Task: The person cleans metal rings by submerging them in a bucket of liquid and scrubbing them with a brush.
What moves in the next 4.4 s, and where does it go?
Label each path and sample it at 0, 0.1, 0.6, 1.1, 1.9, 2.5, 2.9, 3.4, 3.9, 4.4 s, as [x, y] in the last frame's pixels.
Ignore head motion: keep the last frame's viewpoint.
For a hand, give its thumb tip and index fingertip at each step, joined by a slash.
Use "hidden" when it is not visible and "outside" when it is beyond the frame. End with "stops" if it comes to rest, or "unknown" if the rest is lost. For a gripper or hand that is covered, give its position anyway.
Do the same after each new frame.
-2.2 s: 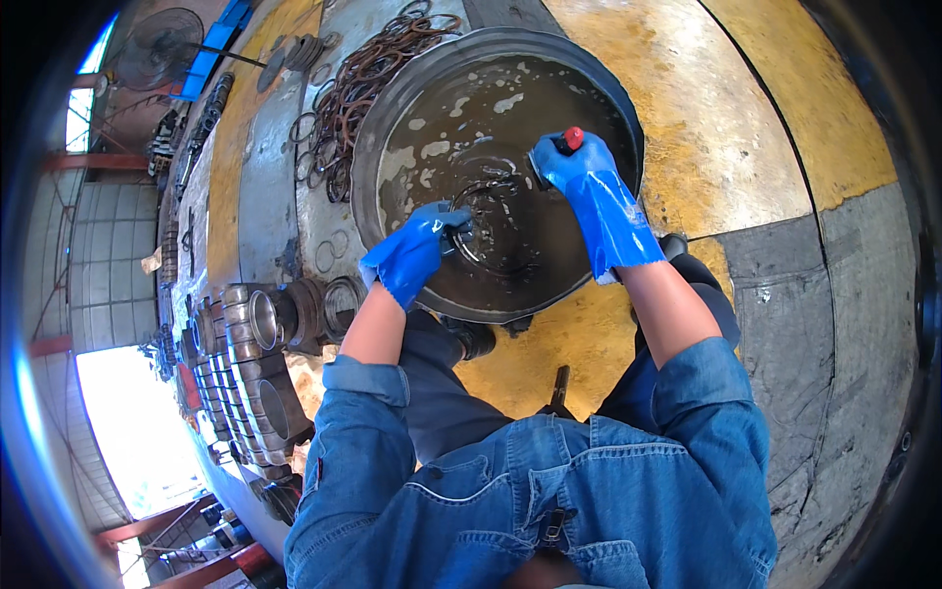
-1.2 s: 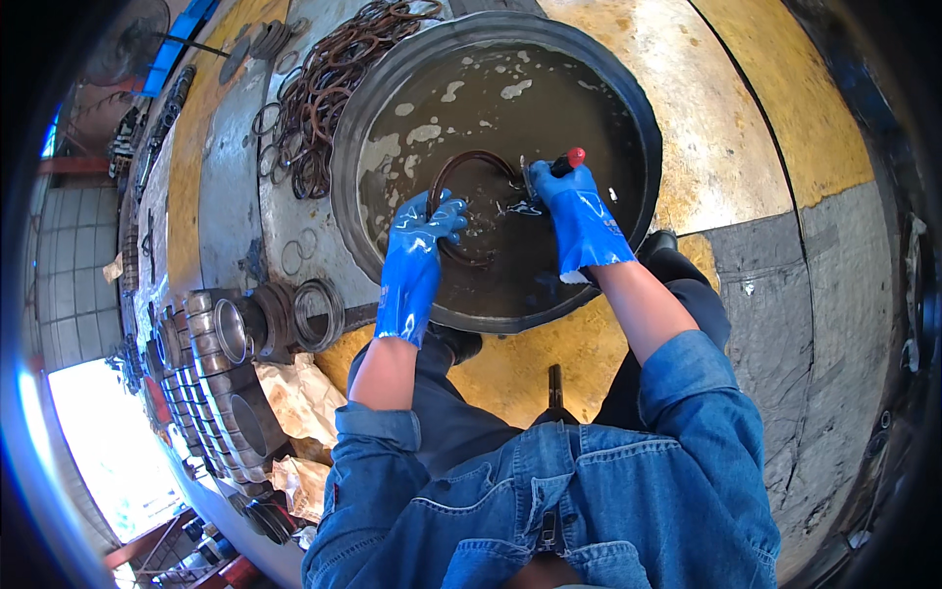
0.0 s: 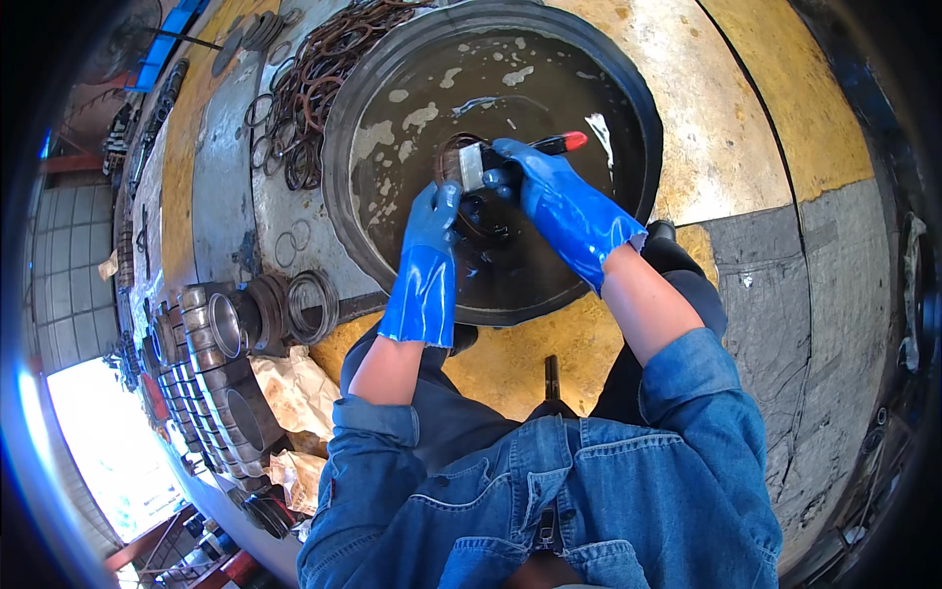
paintbrush with red-tipped black handle: [508, 156] [499, 164] [483, 239] [492, 177] [492, 202] [552, 152] [473, 179] [524, 184] [524, 163] [521, 191]
reddish-brown metal ring: [477, 188] [473, 191] [468, 210] [472, 199] [449, 183] [441, 192] [462, 202] [441, 180] [443, 189] [443, 179]
left hand: [446, 184]/[453, 176] [422, 175]/[443, 175] [422, 178]/[452, 185] [419, 183]/[443, 179] [390, 169]/[423, 166] [376, 175]/[411, 168] [398, 176]/[432, 177] [377, 174]/[415, 169] [382, 177]/[420, 169] [385, 175]/[425, 170]
right hand: [498, 143]/[489, 147] [483, 158]/[475, 163] [485, 254]/[495, 248] [467, 172]/[470, 185] [477, 208]/[483, 213] [532, 151]/[532, 148] [468, 182]/[454, 158] [509, 186]/[510, 196] [513, 169]/[513, 159] [509, 192]/[510, 199]

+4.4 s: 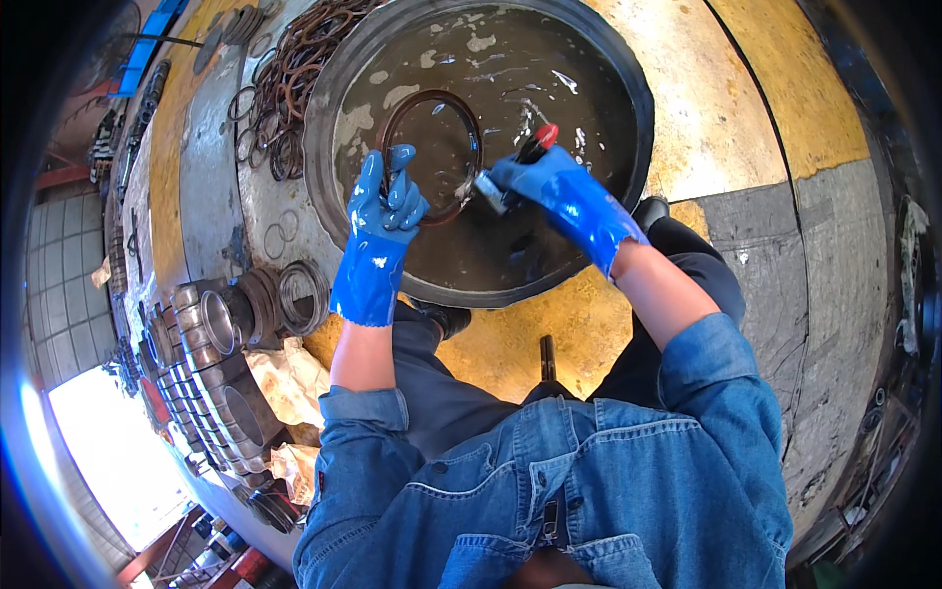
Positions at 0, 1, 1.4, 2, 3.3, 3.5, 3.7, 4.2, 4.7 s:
paintbrush with red-tipped black handle: [512, 168] [493, 190] [497, 166] [485, 181] [514, 168] [500, 190] [522, 165] [505, 156] [496, 139]
reddish-brown metal ring: [431, 158] [464, 163] [444, 165] [426, 158] [425, 159] [417, 157] [410, 156] [441, 167] [449, 186]
left hand: [371, 156]/[412, 149] [417, 159]/[449, 168] [383, 152]/[422, 152] [359, 152]/[398, 143] [358, 159]/[397, 150] [347, 160]/[382, 150] [341, 159]/[374, 147] [371, 154]/[414, 152] [367, 153]/[434, 157]
right hand: [500, 169]/[501, 176] [478, 192]/[468, 188] [495, 161]/[493, 144] [478, 190]/[477, 187] [498, 169]/[501, 178] [493, 186]/[494, 193] [508, 168]/[513, 176] [502, 158]/[501, 146] [468, 154]/[460, 149]

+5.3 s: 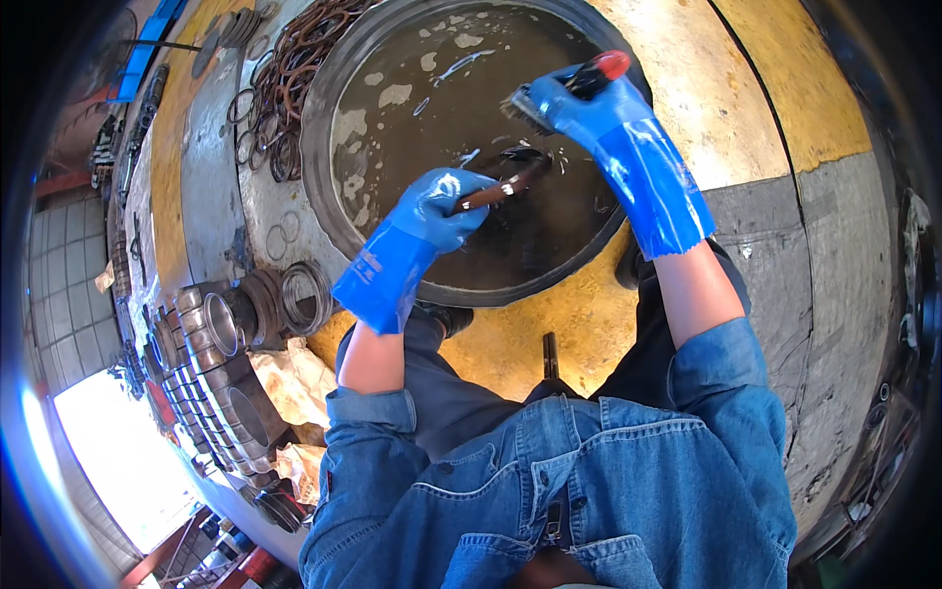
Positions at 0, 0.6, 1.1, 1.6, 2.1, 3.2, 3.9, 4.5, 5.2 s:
paintbrush with red-tipped black handle: [562, 90] [487, 206] [498, 141] [491, 134] [479, 143] [521, 123] [528, 152] [492, 166] [487, 191]
reddish-brown metal ring: [497, 186] [471, 199] [484, 203] [469, 190] [461, 189] [424, 166] [424, 164] [446, 176] [453, 172]
left hand: [476, 210]/[488, 189] [433, 175]/[443, 171] [451, 186]/[455, 170] [442, 181]/[444, 166] [413, 167]/[438, 163] [351, 166]/[381, 148] [368, 165]/[394, 146] [405, 167]/[428, 156] [410, 164]/[434, 157]
right hand: [527, 102]/[538, 110] [478, 224]/[488, 218] [479, 143]/[473, 144] [476, 129]/[470, 127] [472, 140]/[462, 141] [507, 122]/[504, 113] [522, 136]/[514, 143] [491, 172]/[490, 158] [485, 192]/[486, 191]

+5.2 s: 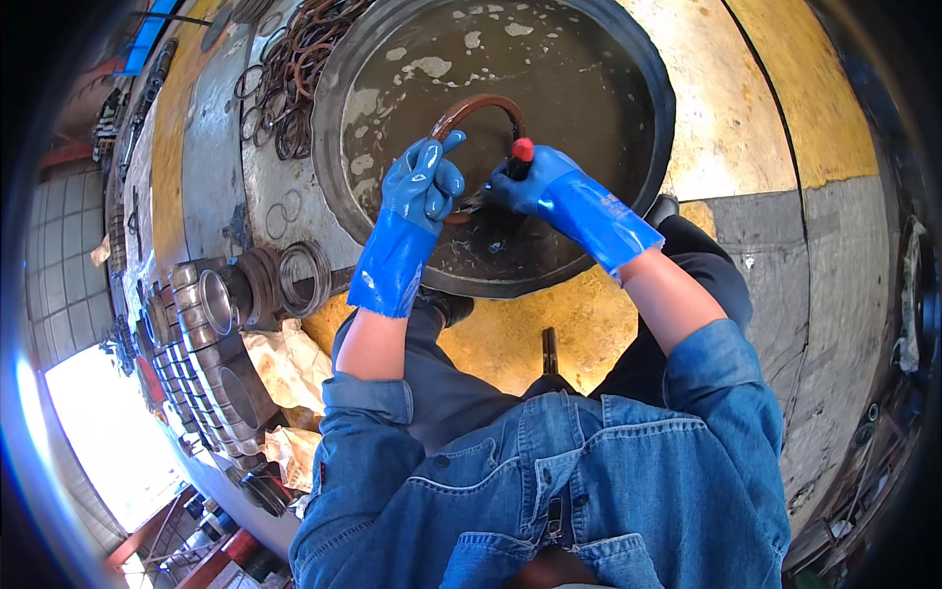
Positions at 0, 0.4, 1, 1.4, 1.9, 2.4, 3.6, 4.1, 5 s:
paintbrush with red-tipped black handle: [503, 180] [496, 162] [498, 182] [535, 145] [544, 134] [531, 145] [501, 159] [501, 168] [547, 144]
reddish-brown metal ring: [471, 158] [467, 163] [462, 154] [424, 118] [475, 156] [439, 165] [457, 155] [459, 153] [431, 156]
left hand: [429, 146]/[453, 141] [426, 145]/[450, 146] [432, 147]/[446, 138] [354, 140]/[375, 122] [472, 156]/[438, 110] [420, 139]/[425, 135] [439, 140]/[445, 134] [433, 139]/[440, 134] [424, 140]/[426, 134]
right hand: [502, 181]/[503, 180] [505, 162]/[474, 129] [483, 183]/[487, 190] [511, 141]/[513, 147] [531, 156]/[528, 140] [521, 151]/[527, 149] [500, 164]/[501, 152] [493, 173]/[495, 170] [532, 143]/[539, 146]

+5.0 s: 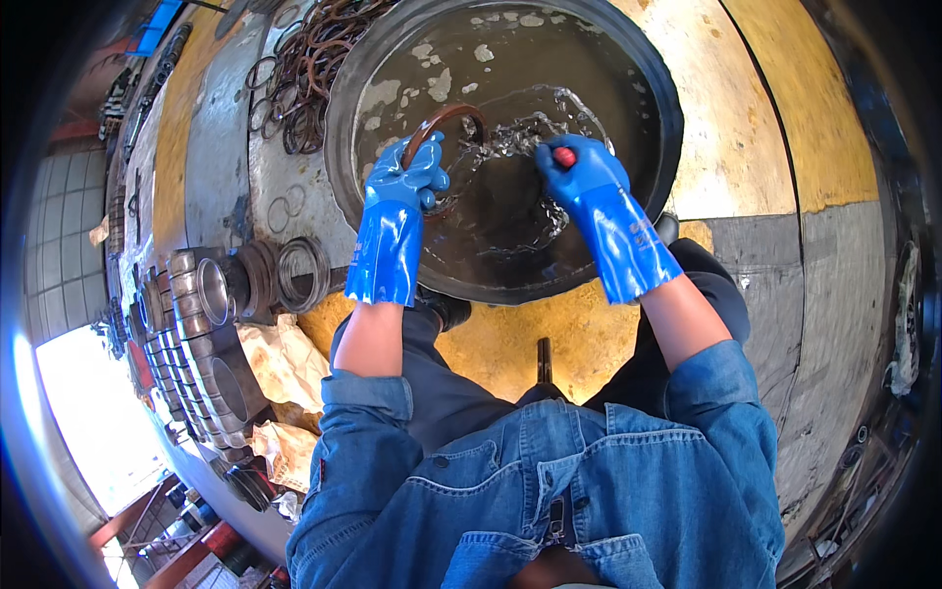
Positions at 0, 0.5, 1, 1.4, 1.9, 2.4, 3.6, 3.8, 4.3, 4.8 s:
paintbrush with red-tipped black handle: [556, 156] [519, 145] [571, 133] [560, 138] [608, 111] [619, 104] [618, 103] [611, 100] [603, 97] [560, 129]
reddish-brown metal ring: [443, 161] [476, 166] [441, 126] [456, 129] [508, 120] [490, 130] hidden hidden hidden hidden
reddish-brown metal ring: hidden hidden hidden hidden hidden hidden hidden hidden [500, 211] [475, 177]
left hand: [437, 144]/[439, 138] [462, 167]/[457, 142] [375, 136]/[384, 117] [388, 139]/[397, 119] [462, 153]/[475, 148] [438, 140]/[455, 143] [500, 177]/[498, 168] [497, 167]/[493, 161] [520, 187]/[513, 182] [437, 167]/[437, 152]
right hand: [542, 155]/[549, 158] [501, 131]/[496, 125] [577, 112]/[565, 115] [552, 129]/[546, 132] [589, 99]/[586, 104] [628, 87]/[613, 86] [621, 97]/[606, 99] [610, 96]/[595, 101] [585, 86]/[575, 96] [546, 123]/[540, 131]

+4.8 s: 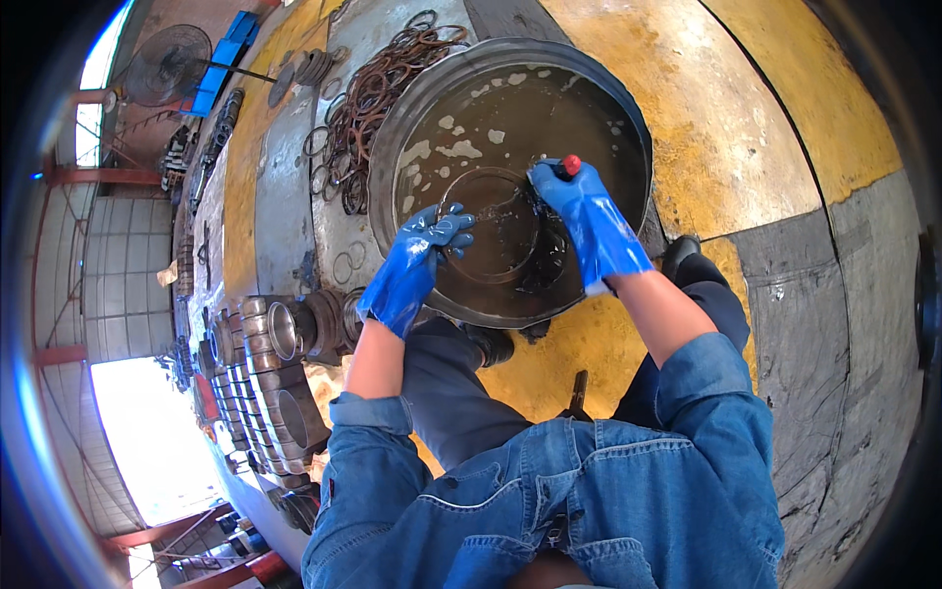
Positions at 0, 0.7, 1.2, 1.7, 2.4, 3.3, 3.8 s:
paintbrush with red-tipped black handle: [552, 174] [560, 180] [559, 181] [495, 223] [517, 189] [510, 241] [564, 185]
reddish-brown metal ring: [487, 225] [505, 231] [513, 237] [497, 237] [503, 239] [467, 204] [474, 216]
left hand: [452, 221]/[455, 208] [477, 231]/[483, 219] [489, 233]/[493, 224] [463, 212]/[483, 214] [458, 205]/[483, 210] [421, 192]/[436, 189] [425, 198]/[443, 198]
right hand: [537, 171]/[537, 178] [544, 176]/[545, 183] [544, 173]/[545, 179] [482, 225]/[480, 225] [506, 194]/[503, 205] [503, 240]/[498, 245] [548, 184]/[548, 185]

